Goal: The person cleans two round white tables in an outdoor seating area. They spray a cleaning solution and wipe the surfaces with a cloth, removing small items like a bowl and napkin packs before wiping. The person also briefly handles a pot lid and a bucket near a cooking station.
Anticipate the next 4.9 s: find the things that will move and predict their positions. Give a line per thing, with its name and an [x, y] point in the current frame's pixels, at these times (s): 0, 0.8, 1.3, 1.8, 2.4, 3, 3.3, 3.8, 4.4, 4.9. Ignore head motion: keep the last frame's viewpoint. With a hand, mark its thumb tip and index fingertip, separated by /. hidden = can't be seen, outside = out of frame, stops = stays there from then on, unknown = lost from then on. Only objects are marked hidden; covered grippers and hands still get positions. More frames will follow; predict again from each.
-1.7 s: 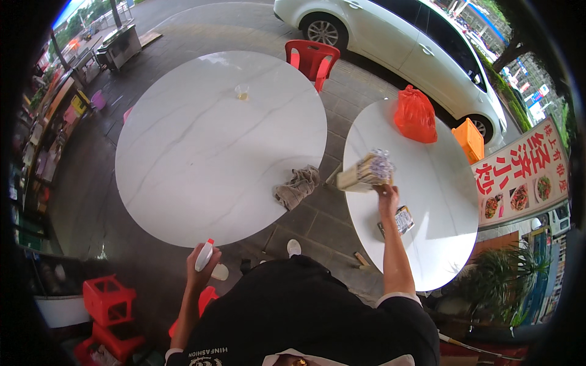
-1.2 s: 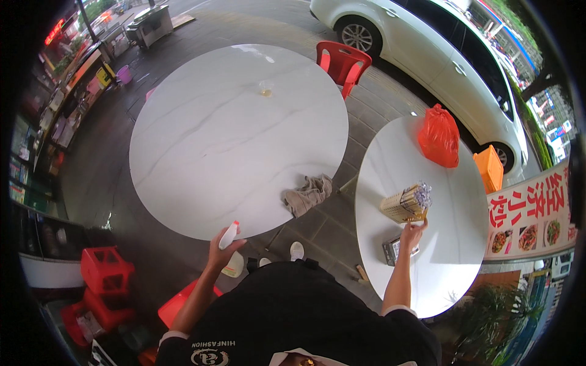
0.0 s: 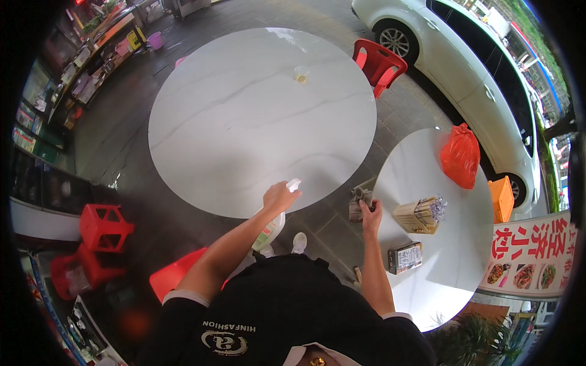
white spray bottle with red nozzle: [273, 222] [257, 177] [297, 163] [278, 157] [225, 204] [188, 219] [176, 203] [165, 172] [159, 156] [170, 176]
gray-brown cleaning cloth: [361, 204] [347, 212] [357, 190] [359, 162] [339, 159] [334, 165] [324, 172] stops
left hand: [302, 193]/[290, 191] [282, 144]/[271, 145] [333, 143]/[323, 140] [302, 124]/[291, 128] [231, 161]/[224, 170] [178, 184]/[174, 191] [164, 168]/[161, 176] [180, 135]/[174, 142] [157, 118]/[154, 127] [181, 138]/[179, 143]
right hand: [362, 201]/[367, 203] [354, 207]/[360, 207] [360, 189]/[365, 191] [356, 173]/[361, 167] [331, 172]/[339, 157] [330, 175]/[336, 162] [321, 182]/[328, 168] [319, 186]/[326, 172] unknown

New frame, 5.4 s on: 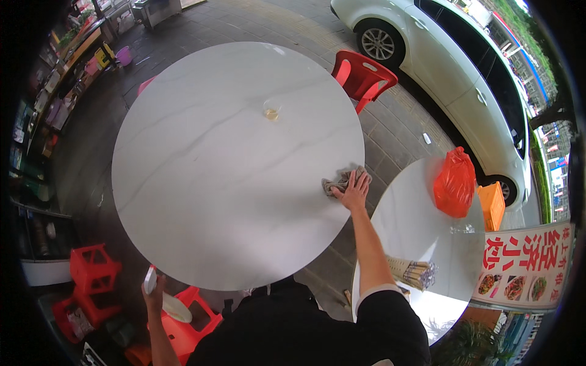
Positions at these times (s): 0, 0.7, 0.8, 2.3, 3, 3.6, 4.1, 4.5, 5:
white spray bottle with red nozzle: [168, 300] [178, 315] [179, 316] [166, 336] [174, 313] [176, 337] [177, 358] [152, 349] [143, 338]
gray-brown cleaning cloth: [345, 182] [210, 199] [214, 200] [270, 184] [341, 197] [318, 176] [172, 190] [257, 194] [210, 230]
left hand: [162, 277]/[160, 278] [169, 296]/[167, 298] [170, 296]/[168, 298] [160, 319]/[158, 320] [173, 296]/[170, 297] [170, 322]/[167, 321] [169, 346]/[165, 344] [148, 337]/[145, 335] [140, 326]/[138, 325]
right hand: [332, 190]/[356, 171] [213, 216]/[205, 198] [215, 215]/[208, 197] [264, 195]/[270, 174] [340, 210]/[350, 193] [304, 174]/[316, 162] [169, 200]/[165, 182] [251, 198]/[255, 180] [200, 242]/[207, 222]

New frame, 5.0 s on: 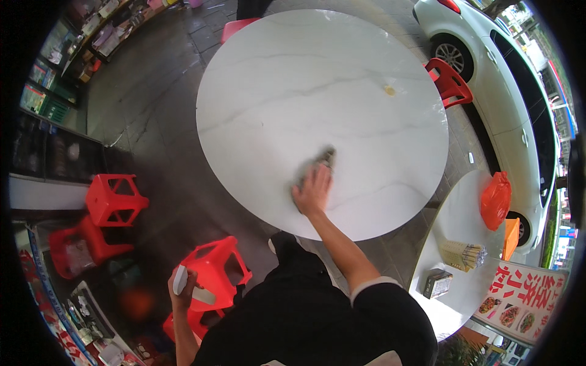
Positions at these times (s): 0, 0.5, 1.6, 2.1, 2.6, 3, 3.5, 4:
white spray bottle with red nozzle: [194, 291] [181, 264] [117, 176] [114, 148] [109, 121] [122, 83] [111, 72] [129, 55]
gray-brown cleaning cloth: [314, 176] [290, 144] [244, 139] [259, 170] [229, 75] [229, 135] [237, 57] [232, 164]
left hand: [194, 275]/[191, 274] [181, 249]/[177, 249] [125, 163]/[123, 162] [122, 138]/[120, 138] [117, 111]/[116, 111] [132, 78]/[131, 78] [120, 66]/[120, 66] [138, 51]/[138, 51]
right hand: [297, 187]/[314, 168] [289, 155]/[290, 135] [225, 145]/[246, 131] [230, 170]/[262, 164] [214, 81]/[227, 70] [209, 141]/[225, 131] [221, 62]/[234, 54] [229, 149]/[243, 162]

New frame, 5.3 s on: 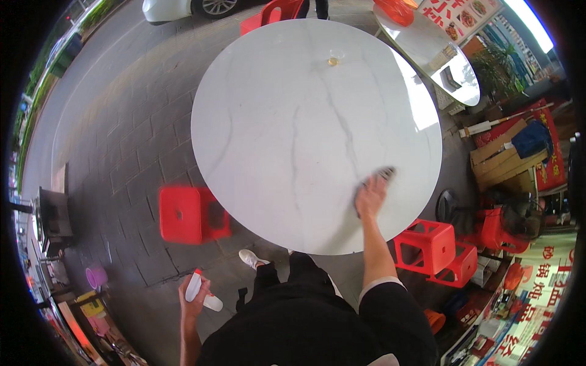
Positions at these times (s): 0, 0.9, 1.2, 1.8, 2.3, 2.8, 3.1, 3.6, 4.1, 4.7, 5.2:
white spray bottle with red nozzle: [205, 296] [163, 271] [166, 258] [173, 244] [164, 252] [135, 279] [126, 279] [127, 264] [112, 274] [100, 283] [103, 294]
gray-brown cleaning cloth: [373, 188] [377, 225] [385, 210] [260, 161] [362, 222] [218, 172] [271, 197] [277, 179] [238, 148] stops
left hand: [206, 282]/[205, 284] [168, 256]/[165, 256] [172, 244]/[170, 243] [180, 229]/[178, 228] [171, 238]/[169, 237] [137, 266]/[135, 265] [129, 267]/[127, 266] [129, 252]/[128, 252] [112, 262]/[111, 261] [97, 273]/[97, 272] [99, 284]/[98, 282]
right hand: [364, 188]/[372, 177] [383, 225]/[392, 220] [386, 204]/[400, 199] [258, 170]/[258, 158] [362, 225]/[374, 216] [219, 185]/[218, 171] [283, 205]/[294, 186] [262, 182]/[277, 171] [235, 178]/[243, 167] [207, 233]/[207, 224] [171, 215]/[174, 211]

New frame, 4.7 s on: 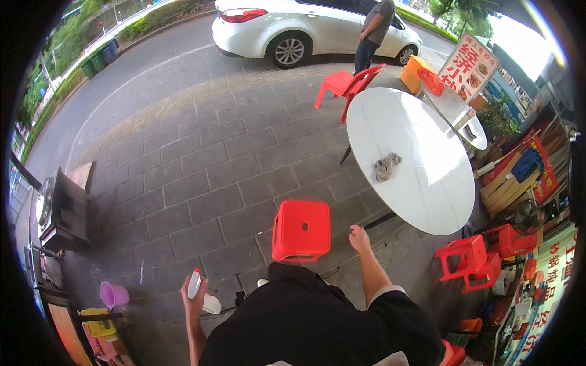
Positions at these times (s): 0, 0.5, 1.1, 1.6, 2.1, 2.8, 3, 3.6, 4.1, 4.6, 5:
white spray bottle with red nozzle: [204, 296] [193, 315] [205, 220] [251, 149] [262, 114] [316, 108] [333, 115] [353, 118] [338, 112] [353, 119] [338, 97]
gray-brown cleaning cloth: [386, 167] [386, 167] [386, 167] [386, 167] [386, 167] [391, 165] [385, 173] [386, 202] [381, 198] [380, 193] [384, 188]
red plastic stool: [302, 231] [317, 228] [328, 218] stops
left hand: [204, 282]/[202, 281] [189, 300]/[187, 298] [211, 205]/[210, 205] [266, 144]/[265, 144] [276, 114]/[277, 114] [330, 115]/[332, 113] [347, 124]/[347, 122] [374, 125]/[368, 123] [360, 115]/[355, 114] [375, 131]/[372, 129] [353, 103]/[352, 103]
right hand: [352, 235]/[352, 227] [311, 221]/[311, 219] [338, 224]/[341, 224] [310, 155]/[314, 146] [310, 129]/[316, 119] [381, 172]/[394, 168] [381, 177]/[388, 174] [392, 205]/[398, 208] [390, 199]/[393, 203] [375, 193]/[390, 196] [380, 183]/[393, 190]

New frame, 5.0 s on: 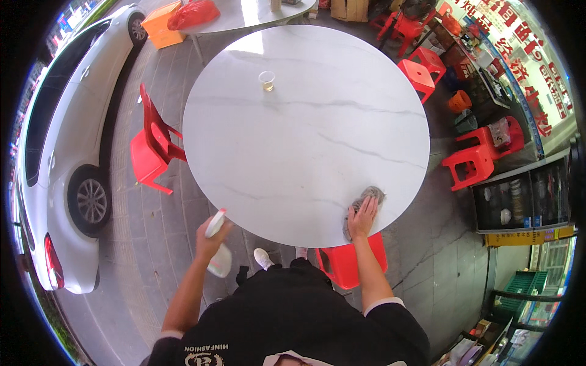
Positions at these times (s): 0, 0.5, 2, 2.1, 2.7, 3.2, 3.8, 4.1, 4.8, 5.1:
white spray bottle with red nozzle: [218, 251] [192, 299] [181, 256] [181, 253] [181, 234] [187, 212] [144, 203] [156, 201] [163, 197] [171, 194]
gray-brown cleaning cloth: [363, 210] [237, 182] [321, 208] [335, 209] [390, 210] [344, 222] [209, 171] [214, 177] [231, 191] [344, 201]
left hand: [230, 225]/[225, 222] [185, 276]/[180, 269] [185, 237]/[183, 227] [186, 233]/[184, 223] [189, 217]/[187, 206] [197, 196]/[198, 186] [156, 196]/[157, 187] [165, 192]/[168, 182] [175, 186]/[178, 176] [185, 185]/[187, 178]
right hand: [351, 208]/[368, 196] [235, 191]/[231, 173] [328, 209]/[334, 194] [341, 210]/[348, 196] [391, 204]/[399, 193] [338, 224]/[353, 214] [202, 189]/[204, 169] [211, 206]/[207, 185] [232, 189]/[235, 184] [350, 199]/[354, 200]

